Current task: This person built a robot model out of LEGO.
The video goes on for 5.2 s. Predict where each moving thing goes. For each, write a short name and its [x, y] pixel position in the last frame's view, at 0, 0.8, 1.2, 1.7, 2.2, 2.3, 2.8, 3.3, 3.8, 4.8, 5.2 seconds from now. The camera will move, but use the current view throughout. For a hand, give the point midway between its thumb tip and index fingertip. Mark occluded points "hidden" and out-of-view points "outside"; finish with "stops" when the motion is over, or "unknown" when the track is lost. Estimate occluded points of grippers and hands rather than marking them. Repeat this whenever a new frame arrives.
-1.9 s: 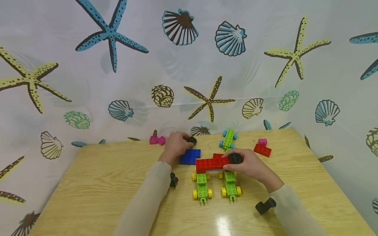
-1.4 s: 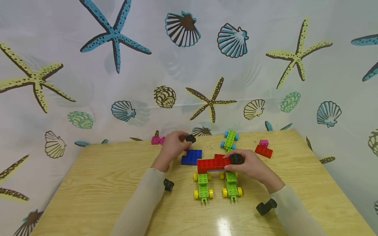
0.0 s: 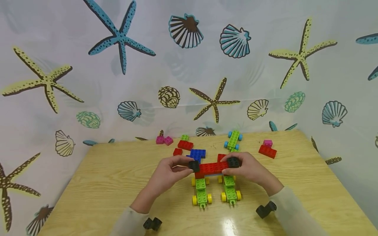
left hand: [183, 162] [183, 163] [184, 163] [186, 161] [187, 162] [187, 162] [187, 162] [177, 160] [167, 142] [177, 133] [177, 136]

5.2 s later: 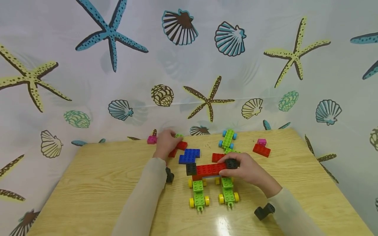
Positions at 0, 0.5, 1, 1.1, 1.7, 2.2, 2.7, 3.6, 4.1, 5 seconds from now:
LEGO robot model with red body and green wheeled legs: [212, 180] [212, 180] [212, 180] [212, 180] [207, 178] [202, 177] stops
black square brick: [191, 169] [191, 169] [191, 170] [191, 170] [186, 168] [181, 164] stops
lime green square brick: [179, 136] [179, 136] [175, 136] [173, 135] [182, 140] [192, 161] [195, 164] stops
left hand: [171, 135] [171, 137] [167, 136] [166, 134] [173, 138] [181, 155] [184, 159] stops
right hand: [206, 163] [206, 163] [206, 164] [206, 163] [201, 161] [196, 159] stops

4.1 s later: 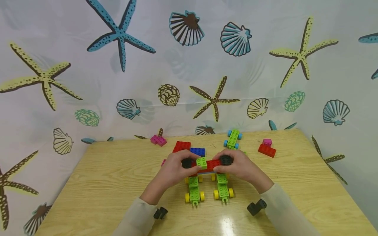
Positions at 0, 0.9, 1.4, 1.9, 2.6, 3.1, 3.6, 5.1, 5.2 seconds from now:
lime green square brick: hidden hidden hidden hidden [243, 155] [242, 155] [242, 156] [215, 157] [213, 159]
right hand: [202, 159] [202, 160] [202, 159] [209, 149] [226, 147] [226, 151] [226, 152] [201, 153] [200, 154]

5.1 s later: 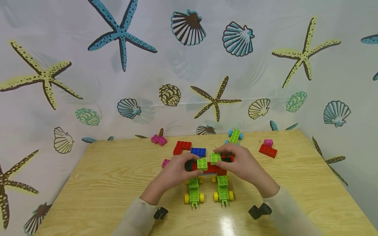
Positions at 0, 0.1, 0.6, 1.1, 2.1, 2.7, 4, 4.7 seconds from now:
LEGO robot model with red body and green wheeled legs: [208, 177] [208, 177] [208, 177] [208, 177] [208, 177] [208, 177] [207, 177] [186, 176]
black square brick: [188, 166] [188, 166] [189, 166] [189, 166] [189, 166] [188, 166] [187, 167] [166, 164]
lime green square brick: [202, 164] [202, 164] [202, 163] [202, 163] [202, 164] [202, 164] [202, 165] [180, 164]
lime green square brick: [216, 158] [214, 159] [212, 162] [212, 163] [212, 164] [212, 163] [212, 165] [190, 164]
left hand: [191, 162] [191, 162] [192, 162] [192, 162] [192, 162] [192, 162] [186, 164] [167, 162]
right hand: [202, 153] [201, 155] [200, 157] [200, 159] [200, 160] [199, 158] [200, 161] [203, 151]

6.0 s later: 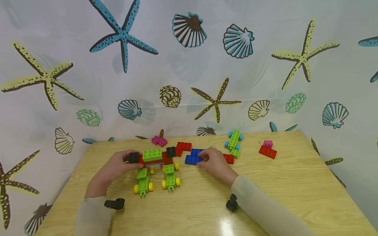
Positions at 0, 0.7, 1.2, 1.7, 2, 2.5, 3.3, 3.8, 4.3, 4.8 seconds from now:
LEGO robot model with red body and green wheeled legs: [155, 167] [154, 166] [156, 166] [162, 167] [169, 167] [180, 169] stops
black square brick: [133, 157] [132, 157] [136, 157] [141, 158] [148, 158] [159, 159] stops
lime green square brick: [148, 155] [147, 155] [150, 155] [155, 156] [163, 155] [173, 157] [174, 160] stops
lime green square brick: [157, 154] [156, 153] [159, 154] [165, 155] [172, 154] [183, 156] [183, 159] stops
blue rectangular brick: [193, 160] [193, 165] [199, 160] [205, 147] [198, 142] [184, 145] [178, 151] stops
left hand: [139, 155] [137, 155] [140, 155] [146, 156] [152, 156] [160, 157] stops
right hand: [187, 157] [188, 161] [194, 156] [198, 144] [192, 140] [180, 141] [175, 146] [174, 148] [174, 148] [168, 149]

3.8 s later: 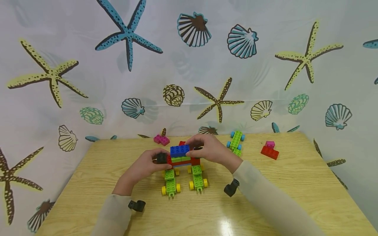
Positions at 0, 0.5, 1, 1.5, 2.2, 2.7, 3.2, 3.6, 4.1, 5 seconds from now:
LEGO robot model with red body and green wheeled legs: [182, 168] [182, 169] [182, 169] [182, 169] [182, 170] [182, 170] [182, 170] [181, 169] [169, 166] [159, 159]
black square brick: [162, 158] [162, 158] [162, 158] [161, 159] [162, 158] [162, 158] [162, 159] [161, 159] [148, 157] [138, 152]
lime green square brick: [176, 160] [176, 160] [176, 160] [176, 161] [176, 161] [176, 161] [176, 161] [175, 161] [163, 158] [153, 152]
lime green square brick: [185, 159] [186, 159] [185, 160] [185, 160] [185, 160] [185, 160] [185, 161] [185, 160] [172, 157] [161, 150]
blue rectangular brick: [180, 151] [180, 151] [180, 152] [180, 153] [180, 153] [180, 153] [180, 153] [179, 153] [167, 151] [155, 144]
left hand: [164, 155] [164, 156] [164, 156] [164, 156] [164, 156] [164, 156] [164, 156] [163, 157] [152, 155] [142, 150]
right hand: [177, 147] [176, 147] [171, 148] [171, 149] [173, 148] [173, 148] [172, 149] [184, 142] [195, 141] [195, 147]

